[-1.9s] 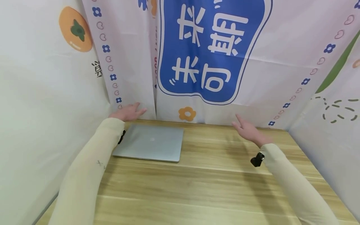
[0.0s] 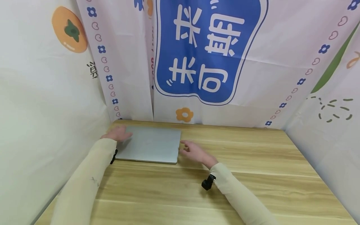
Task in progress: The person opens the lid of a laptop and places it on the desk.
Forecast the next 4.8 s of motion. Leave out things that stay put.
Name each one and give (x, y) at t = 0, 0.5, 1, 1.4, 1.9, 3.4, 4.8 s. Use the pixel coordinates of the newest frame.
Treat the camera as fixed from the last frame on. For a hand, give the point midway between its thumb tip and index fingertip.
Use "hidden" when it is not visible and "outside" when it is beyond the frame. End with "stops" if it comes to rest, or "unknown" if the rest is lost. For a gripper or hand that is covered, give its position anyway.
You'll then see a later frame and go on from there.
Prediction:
silver laptop: (148, 144) (148, 144) (148, 144) (148, 144) (149, 144) (154, 147) (160, 149)
left hand: (125, 129) (123, 131) (123, 135) (124, 136) (124, 135) (127, 138) (133, 142)
right hand: (175, 145) (169, 151) (167, 154) (166, 158) (167, 161) (174, 161) (182, 165)

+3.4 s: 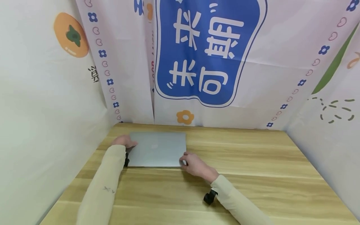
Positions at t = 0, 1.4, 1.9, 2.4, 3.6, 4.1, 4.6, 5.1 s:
silver laptop: (155, 149) (161, 152) (165, 153) (167, 153) (173, 154) (174, 154) (177, 155) (180, 156)
left hand: (128, 141) (134, 145) (138, 145) (140, 146) (146, 147) (148, 148) (151, 149) (153, 148)
right hand: (175, 164) (183, 168) (187, 170) (190, 169) (197, 169) (200, 170) (203, 171) (204, 172)

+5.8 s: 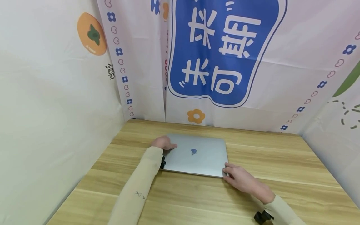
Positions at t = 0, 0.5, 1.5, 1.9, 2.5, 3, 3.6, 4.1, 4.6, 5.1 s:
silver laptop: (195, 155) (197, 155) (203, 157) (205, 158) (209, 159) (211, 160) stops
left hand: (167, 145) (170, 146) (176, 146) (178, 147) (181, 148) (182, 148) (184, 150) (183, 149) (181, 146) (180, 146)
right hand: (218, 173) (222, 175) (229, 178) (232, 178) (236, 178) (238, 179) (238, 180) (236, 180) (230, 174) (220, 172)

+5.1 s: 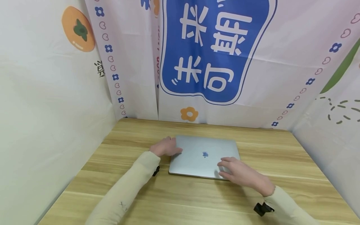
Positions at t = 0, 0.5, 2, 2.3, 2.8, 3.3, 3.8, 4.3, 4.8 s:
left hand: (174, 144) (172, 148) (170, 163) stops
right hand: (214, 169) (205, 172) (197, 171) (196, 172) (192, 174) stops

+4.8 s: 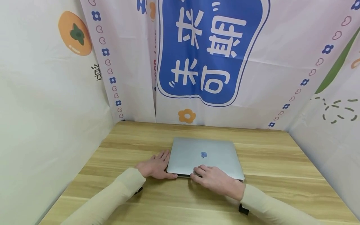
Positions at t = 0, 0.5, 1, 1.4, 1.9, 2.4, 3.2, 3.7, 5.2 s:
right hand: (190, 176) (192, 174) (192, 171) (195, 170) (196, 164) (195, 157) (197, 153) (195, 151) (197, 136)

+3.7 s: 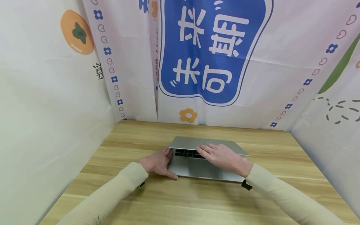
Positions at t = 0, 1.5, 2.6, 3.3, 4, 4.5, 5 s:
silver laptop: (206, 158) (206, 156) (207, 151) (207, 150) (207, 148) stops
right hand: (197, 151) (198, 135) (201, 125) (204, 122) (206, 117) (209, 116) (210, 113)

